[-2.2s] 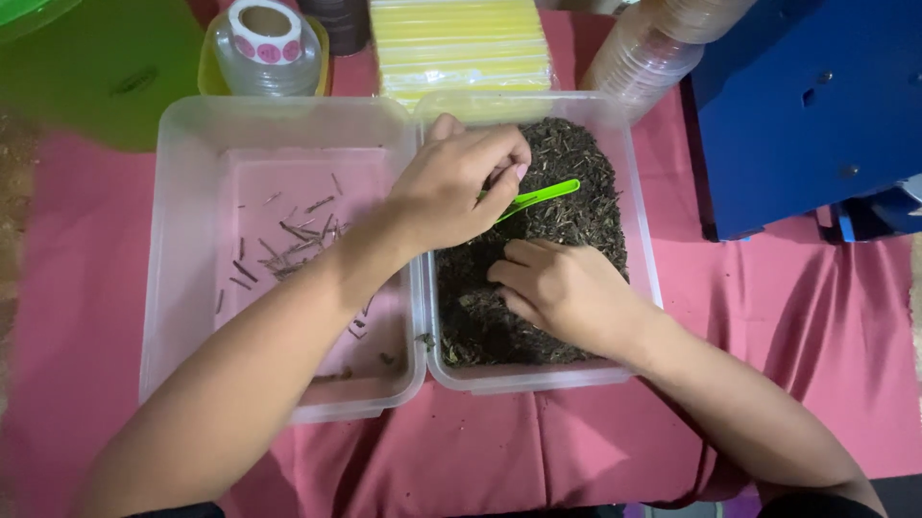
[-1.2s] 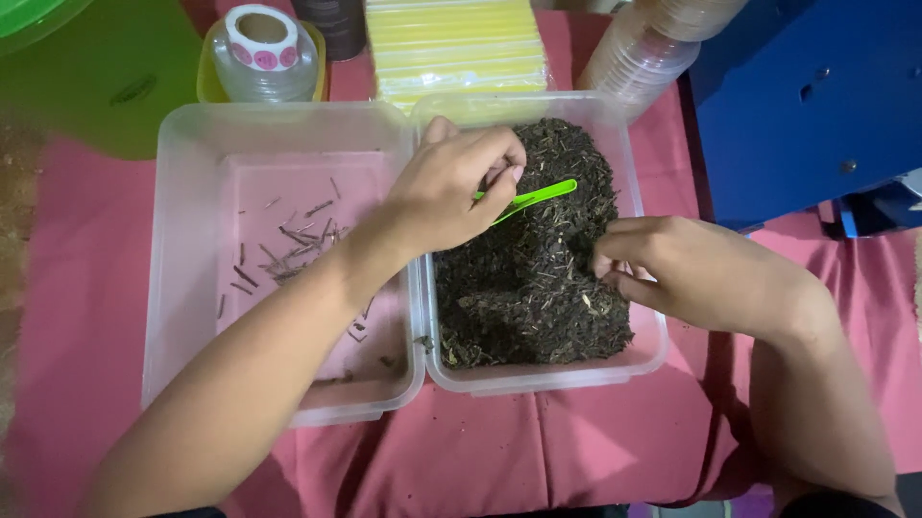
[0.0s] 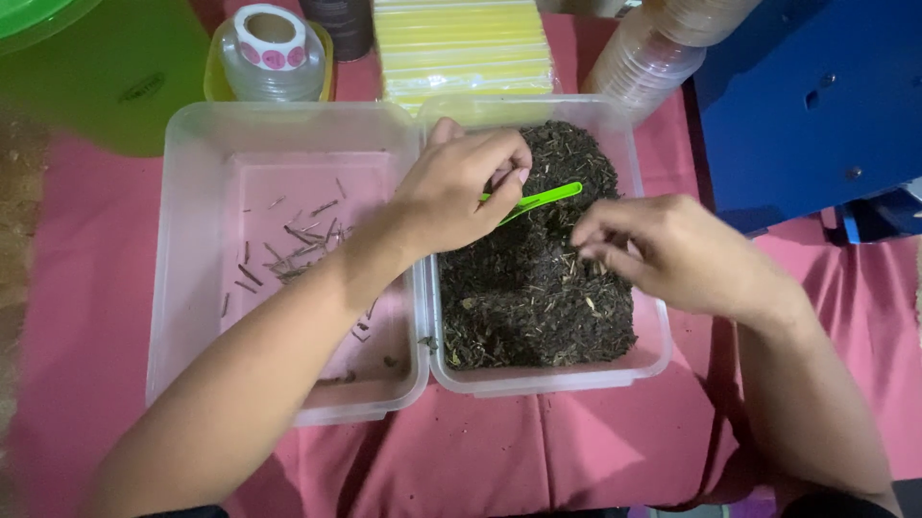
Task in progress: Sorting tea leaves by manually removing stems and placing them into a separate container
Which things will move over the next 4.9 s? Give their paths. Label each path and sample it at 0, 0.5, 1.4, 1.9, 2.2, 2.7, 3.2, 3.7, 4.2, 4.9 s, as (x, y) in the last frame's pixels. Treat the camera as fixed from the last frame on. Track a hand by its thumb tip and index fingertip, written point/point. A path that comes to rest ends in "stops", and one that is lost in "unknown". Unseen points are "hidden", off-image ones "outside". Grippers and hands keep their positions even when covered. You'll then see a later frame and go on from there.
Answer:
green plastic spoon: (520, 204) (520, 204) (520, 204) (520, 204) (520, 204) (520, 204) (520, 204) (532, 200) (540, 189) (542, 191)
left hand: (518, 177)/(520, 178) (521, 174)/(522, 177) (521, 177)/(521, 181) (525, 169)/(520, 169) (524, 170)/(522, 172) (524, 173)/(522, 172) (524, 172)/(523, 170) (532, 216)/(535, 176) (538, 209)/(536, 179) (537, 213)/(518, 202)
right hand: (591, 259)/(573, 248) (579, 181)/(573, 176) (570, 203)/(569, 186) (538, 316)/(539, 310) (537, 319)/(540, 317) (592, 190)/(597, 187) (569, 203)/(565, 177) (572, 202)/(564, 184) (576, 184)/(578, 169) (632, 142)/(618, 151)

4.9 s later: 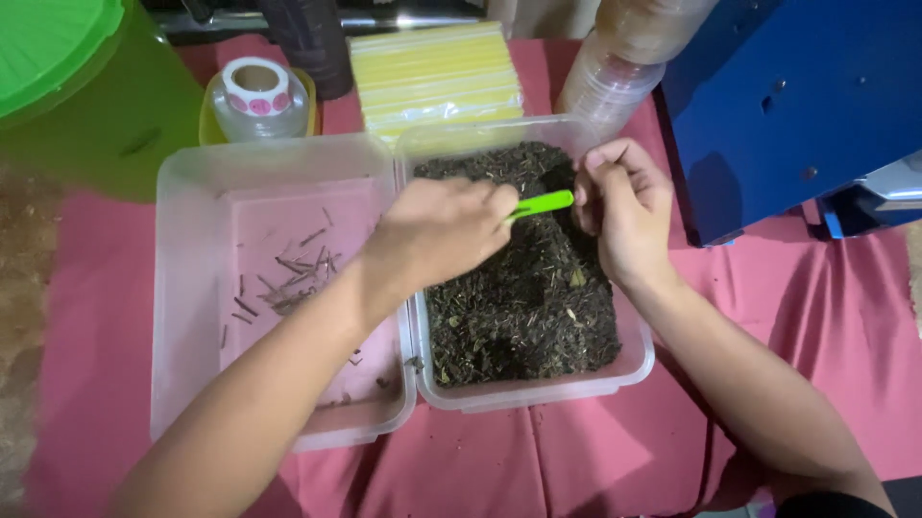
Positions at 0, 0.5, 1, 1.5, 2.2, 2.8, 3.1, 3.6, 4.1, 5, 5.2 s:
green plastic spoon: (516, 209) (509, 198) (511, 193) (504, 178) (493, 229) (502, 241) (505, 243) (506, 222) (503, 234) (493, 234) (493, 234)
left hand: (513, 230)/(496, 219) (508, 220)/(496, 198) (510, 211)/(500, 205) (509, 193)/(503, 191) (476, 243)/(466, 235) (495, 260)/(477, 242) (512, 261)/(494, 237) (407, 133)/(418, 34) (442, 108)/(459, 120) (478, 167)/(477, 186) (474, 169)/(473, 188)
right hand: (593, 158)/(581, 166) (590, 160)/(577, 166) (584, 158)/(572, 162) (586, 159)/(579, 162) (606, 142)/(582, 152) (519, 246)/(516, 231) (531, 254)/(531, 254) (536, 235)/(560, 239) (528, 248)/(542, 246) (515, 276)/(514, 269) (479, 333)/(489, 326)

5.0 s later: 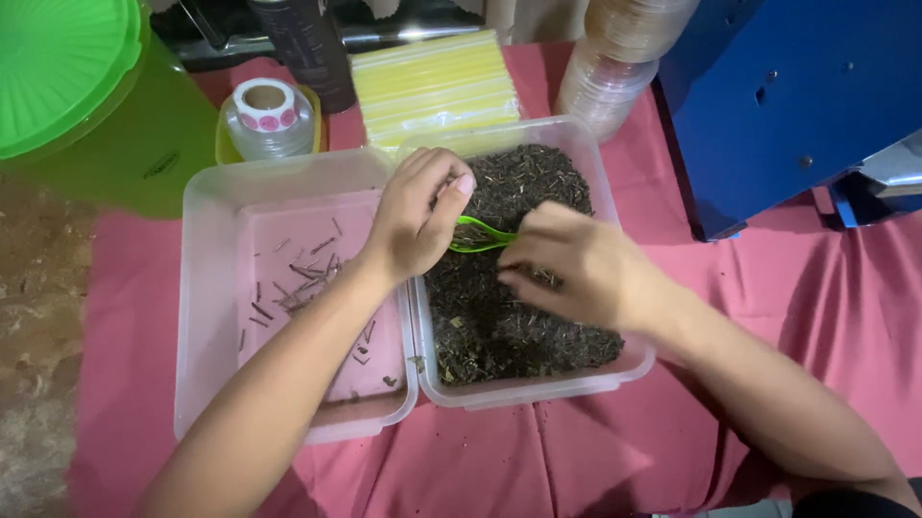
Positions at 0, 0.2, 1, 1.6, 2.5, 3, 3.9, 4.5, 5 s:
right hand: (508, 277)/(507, 270) (476, 334)/(486, 326) (479, 338)/(482, 331) (493, 276)/(503, 271) (546, 243)/(559, 231) (548, 229)/(548, 219) (489, 362)/(478, 350) (505, 350)/(488, 361) (498, 352)/(486, 364)

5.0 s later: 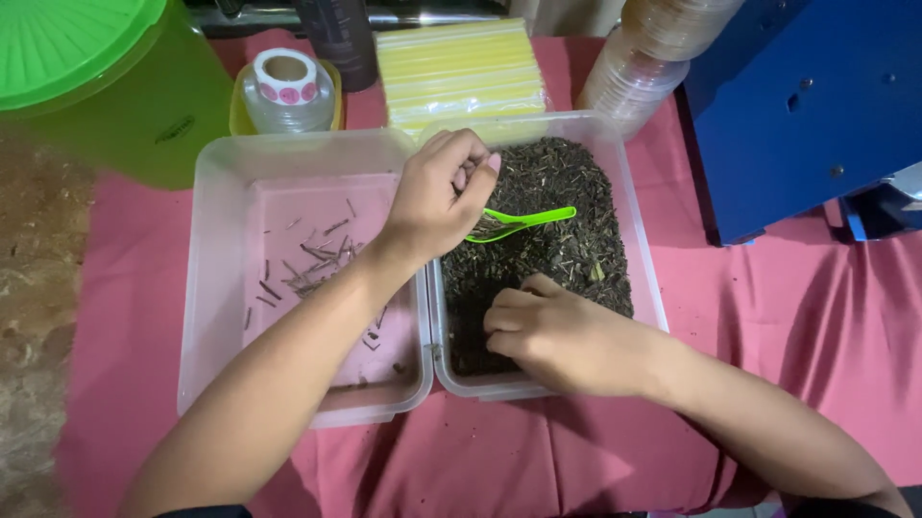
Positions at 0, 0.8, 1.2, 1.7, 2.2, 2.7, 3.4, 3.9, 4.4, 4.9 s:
left hand: (487, 160)/(482, 177) (484, 159)/(481, 179) (489, 163)/(482, 183) (488, 160)/(476, 184) (491, 157)/(478, 183) (483, 154)/(485, 177) (415, 110)/(393, 190) (331, 369)/(325, 389) (354, 311)/(348, 312) (377, 285)/(385, 278)
right hand: (518, 344)/(503, 355) (492, 356)/(472, 374) (498, 334)/(490, 353) (492, 305)/(486, 305) (492, 318)/(501, 314) (495, 313)/(516, 311) (497, 316)/(497, 310) (499, 318)/(500, 316) (501, 319)/(495, 323) (497, 314)/(490, 320)

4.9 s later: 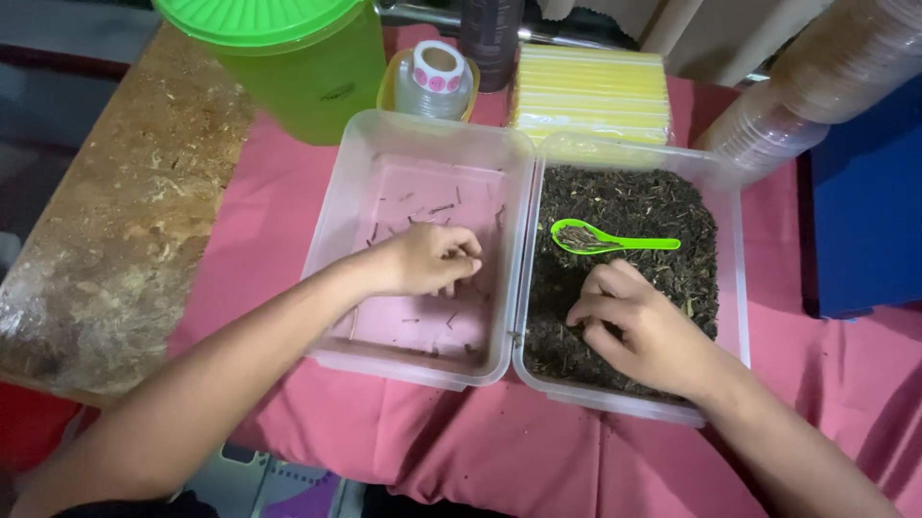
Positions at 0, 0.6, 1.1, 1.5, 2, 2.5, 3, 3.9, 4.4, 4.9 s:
left hand: (473, 267)/(478, 264) (437, 279)/(447, 260) (433, 281)/(433, 268) (430, 291)/(431, 276) (584, 185)/(544, 207) (611, 123)/(615, 180) (575, 110)/(577, 176) (578, 111)/(583, 178) (585, 125)/(564, 189) (570, 115)/(562, 186)
right hand: (583, 320)/(576, 324) (587, 329)/(581, 328) (586, 328)/(580, 330) (589, 331)/(583, 330) (610, 306)/(593, 306) (700, 266)/(701, 257) (692, 264)/(705, 262) (674, 300)/(672, 288) (703, 311)/(699, 307) (667, 307)/(672, 301)

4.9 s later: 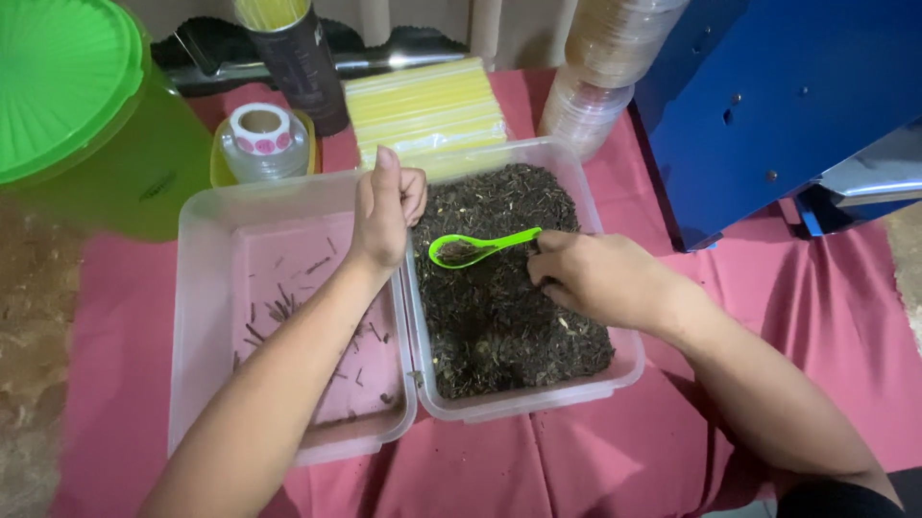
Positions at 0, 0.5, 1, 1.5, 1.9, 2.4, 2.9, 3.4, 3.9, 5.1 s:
left hand: (378, 149)/(406, 215) (379, 146)/(407, 215) (381, 143)/(411, 214) (431, 160)/(424, 214) (430, 158)/(425, 218) (432, 160)/(429, 220) (435, 163)/(423, 211) (437, 162)/(399, 207) (433, 171)/(425, 210) (432, 172)/(428, 211)
right hand: (547, 293)/(550, 285) (543, 298)/(548, 286) (560, 236)/(580, 233) (550, 237)/(563, 237) (554, 255)/(549, 248) (496, 324)/(485, 329) (528, 335)/(543, 342) (551, 330)/(523, 334) (526, 361)/(508, 391) (511, 327)/(520, 331)

